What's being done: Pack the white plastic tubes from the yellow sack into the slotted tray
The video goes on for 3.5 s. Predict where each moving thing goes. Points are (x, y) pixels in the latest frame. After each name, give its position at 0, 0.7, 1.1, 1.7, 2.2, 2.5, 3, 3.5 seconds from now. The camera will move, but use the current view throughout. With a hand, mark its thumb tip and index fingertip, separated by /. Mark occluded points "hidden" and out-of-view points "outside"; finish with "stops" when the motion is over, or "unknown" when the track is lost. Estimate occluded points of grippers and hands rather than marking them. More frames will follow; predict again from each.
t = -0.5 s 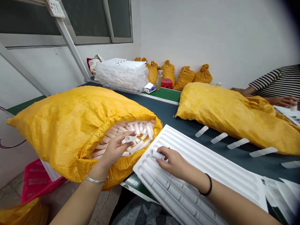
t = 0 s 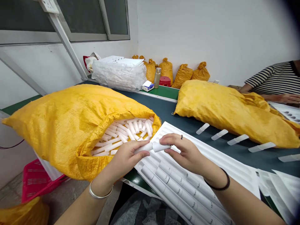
white plastic tube: (145, 148) (149, 149) (155, 159) (183, 138) (202, 125) stops
white printed tube sleeve: (161, 146) (164, 147) (165, 158) (185, 140) (196, 130) stops
white plastic tube: hidden hidden hidden hidden (137, 143) (139, 149) (146, 157) (150, 157)
white printed tube sleeve: hidden hidden hidden (165, 168) (165, 167) (164, 162) (165, 154) (167, 153)
left hand: (150, 152)/(151, 142) (146, 156)/(149, 144) (150, 166)/(151, 142) (115, 148)/(115, 144) (133, 143)/(134, 137) (142, 150)/(141, 145) (150, 160)/(155, 151) (151, 160)/(156, 148)
right hand: (167, 149)/(161, 142) (164, 152)/(159, 142) (156, 163)/(151, 156) unknown

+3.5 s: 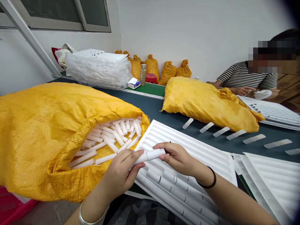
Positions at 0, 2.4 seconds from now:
white plastic tube: (140, 158) (183, 117)
white printed tube sleeve: (156, 154) (181, 123)

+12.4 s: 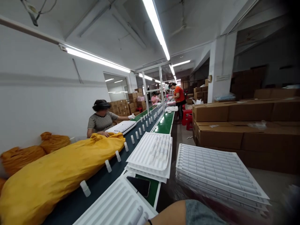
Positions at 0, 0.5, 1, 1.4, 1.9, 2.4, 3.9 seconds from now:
white plastic tube: hidden (37, 219) outside outside outside outside hidden
white printed tube sleeve: hidden (47, 210) outside outside outside outside hidden

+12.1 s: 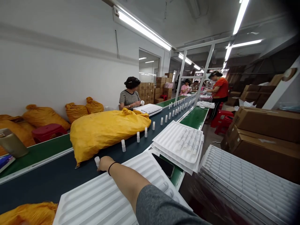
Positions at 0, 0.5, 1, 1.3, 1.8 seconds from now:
white printed tube sleeve: hidden hidden outside (109, 210) outside
right hand: (94, 171)/(101, 166) outside outside (107, 217)/(102, 208) outside

